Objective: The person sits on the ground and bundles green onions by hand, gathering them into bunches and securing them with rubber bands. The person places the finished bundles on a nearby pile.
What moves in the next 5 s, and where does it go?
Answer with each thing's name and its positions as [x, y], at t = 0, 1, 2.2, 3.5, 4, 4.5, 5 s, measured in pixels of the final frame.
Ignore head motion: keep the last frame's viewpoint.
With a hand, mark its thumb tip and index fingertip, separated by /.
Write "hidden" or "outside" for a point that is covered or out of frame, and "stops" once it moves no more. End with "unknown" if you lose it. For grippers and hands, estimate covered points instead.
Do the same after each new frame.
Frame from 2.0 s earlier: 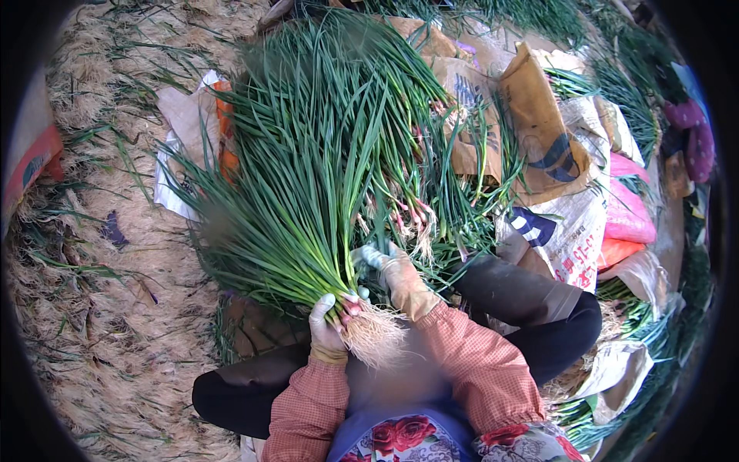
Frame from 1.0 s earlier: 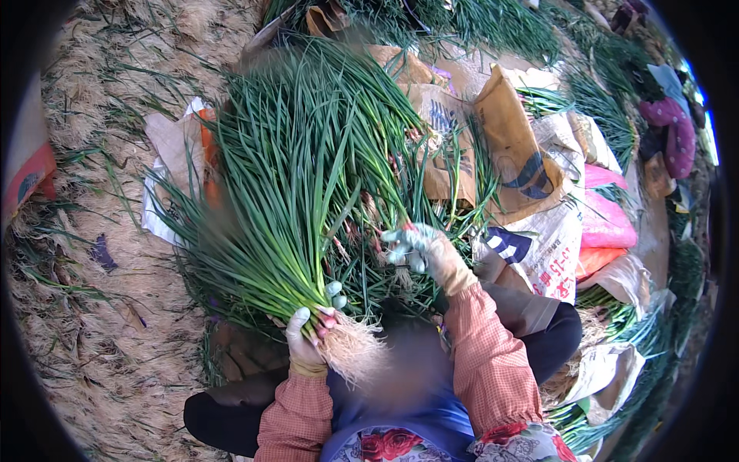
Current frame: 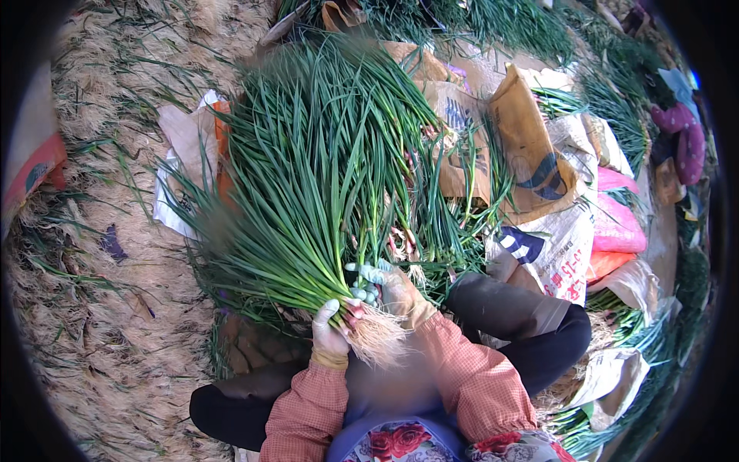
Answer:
left hand: [330, 303]/[349, 297] [334, 314]/[351, 316] [344, 295]/[365, 292] [329, 312]/[354, 307] [335, 300]/[359, 296] [331, 300]/[356, 297] [329, 317]/[349, 312]
right hand: [363, 270]/[353, 267] [344, 269]/[338, 257] [356, 255]/[366, 242] [428, 196]/[415, 194] [360, 258]/[361, 264] [364, 248]/[361, 247] [369, 242]/[364, 253]

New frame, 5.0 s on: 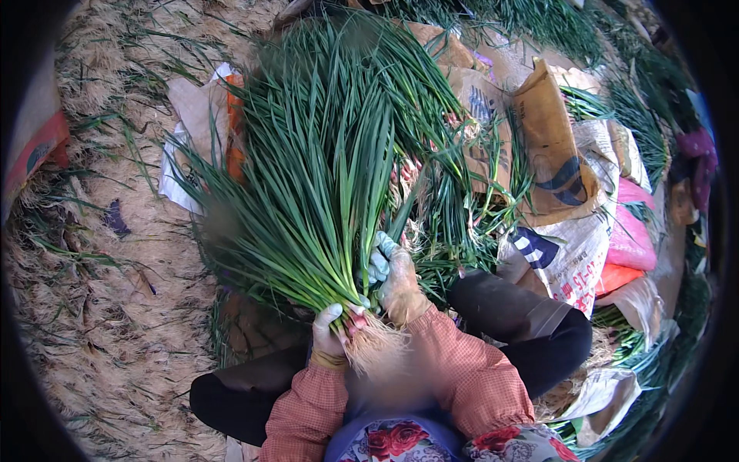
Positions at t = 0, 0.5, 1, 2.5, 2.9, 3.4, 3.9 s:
large bunch of green onions: [306, 254] [296, 261] [294, 267] outside outside outside outside
left hand: [334, 305]/[355, 301] [309, 319]/[336, 312] [337, 318]/[358, 312] outside [360, 455]/[355, 447] [358, 449]/[358, 448] [239, 431]/[239, 426]
right hand: [382, 231]/[376, 243] [353, 294]/[350, 294] [366, 300]/[383, 277] [310, 259]/[309, 248] [301, 256]/[292, 251] [383, 243]/[377, 227] [471, 246]/[476, 232]

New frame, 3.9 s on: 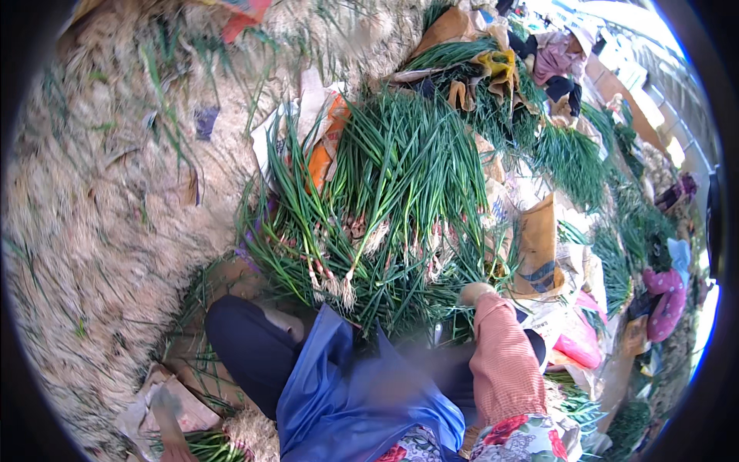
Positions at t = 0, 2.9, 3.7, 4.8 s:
loose heap of green onions: [410, 185] [436, 169] [437, 178] [437, 178]
left hand: [168, 392]/[170, 387] [443, 170]/[442, 167] [377, 232]/[372, 220] [371, 292]/[375, 289]
right hand: [461, 302]/[465, 296] [460, 189]/[457, 178] [442, 244]/[436, 246] [379, 270]/[371, 273]

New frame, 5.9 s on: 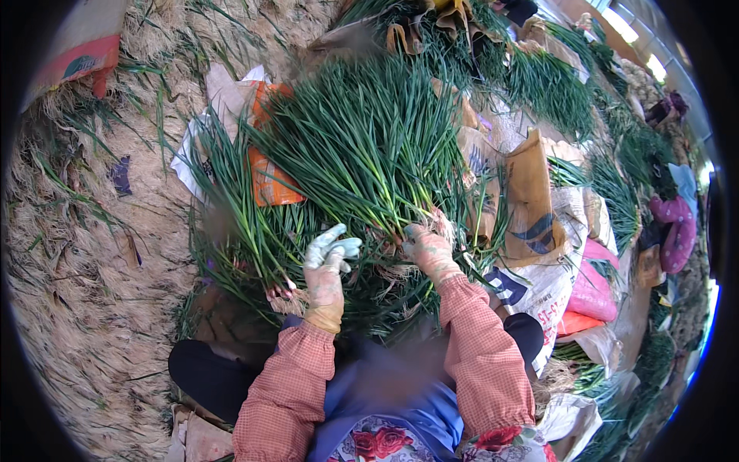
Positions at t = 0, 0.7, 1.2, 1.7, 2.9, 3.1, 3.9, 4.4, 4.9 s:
thin bunch of green onions: hidden [347, 235] [335, 249] [332, 259] [318, 252] [321, 250] [325, 263] [255, 237] [310, 241]
left hand: [342, 247]/[339, 230] [351, 282]/[347, 266] [348, 289]/[344, 283] [342, 305]/[351, 303] [349, 296]/[341, 283] [349, 297]/[339, 288] [349, 307]/[351, 303] [296, 262]/[299, 250] [336, 261]/[342, 248]
right hand: [401, 245]/[408, 230] [360, 288]/[357, 274] [334, 279]/[346, 272] [382, 280]/[368, 284] [366, 266]/[368, 269] [339, 280]/[351, 272] [335, 290]/[340, 288] [373, 288]/[367, 274] [404, 253]/[397, 254]

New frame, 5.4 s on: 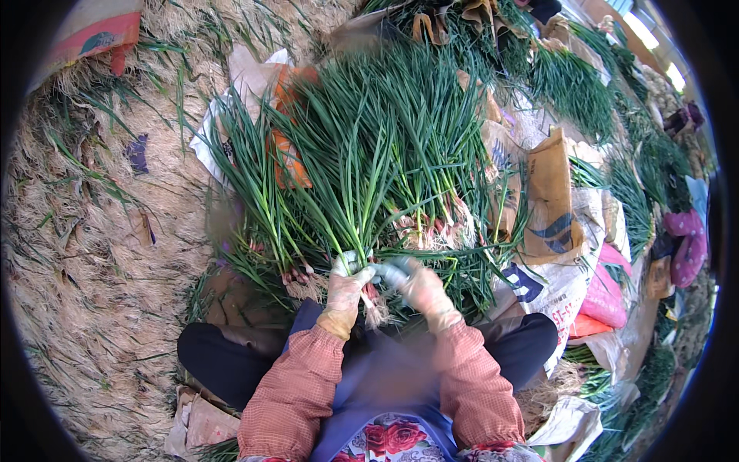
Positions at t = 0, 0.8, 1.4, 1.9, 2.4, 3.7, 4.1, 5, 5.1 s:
thin bunch of green onions: [352, 225] [355, 237] [350, 240] [359, 238] [334, 222] [329, 218] [353, 217] [344, 234] [349, 240]
left hand: [375, 269]/[371, 255] [365, 270]/[369, 260] [363, 275]/[366, 265] [384, 287]/[379, 275] [354, 255]/[342, 232] [390, 243]/[395, 232] [395, 251]/[398, 246] [391, 281]/[389, 275] [395, 284]/[393, 277]
right hand: [382, 274]/[390, 263] [447, 223]/[437, 212] [372, 256]/[366, 255] [376, 267]/[387, 253] [458, 222]/[462, 219] [411, 241]/[423, 225] [392, 291]/[390, 279] [424, 246]/[407, 241] [433, 237]/[409, 231]

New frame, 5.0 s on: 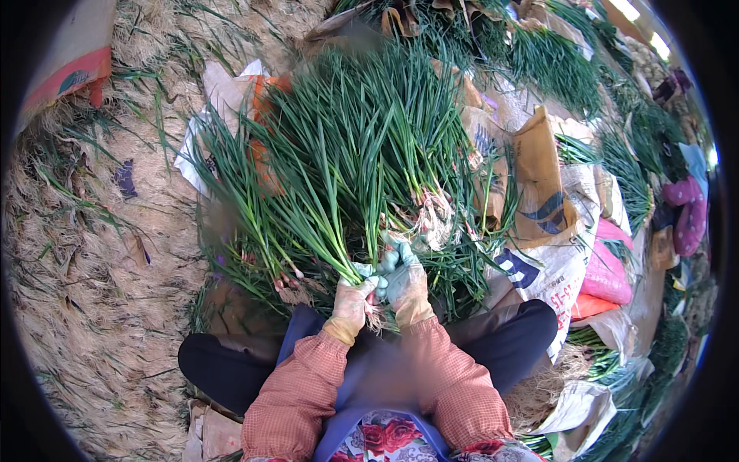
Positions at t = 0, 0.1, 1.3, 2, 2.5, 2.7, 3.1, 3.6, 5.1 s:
thin bunch of green onions: [327, 237] [331, 242] [317, 213] [330, 244] [328, 231] [316, 233] [315, 234] [320, 226] [351, 212]
left hand: [378, 278]/[376, 273] [381, 282]/[379, 275] [361, 244]/[362, 242] [369, 289]/[370, 281] [374, 265]/[377, 250] [367, 268]/[364, 260] [352, 272]/[357, 263] [365, 262]/[369, 253] [389, 266]/[382, 257]
right hand: [408, 241]/[390, 237] [414, 231]/[390, 227] [388, 236]/[392, 230] [365, 252]/[362, 260] [388, 226]/[400, 219] [365, 248]/[369, 242] [364, 246]/[362, 251] [371, 240]/[367, 237] [392, 299]/[389, 271]

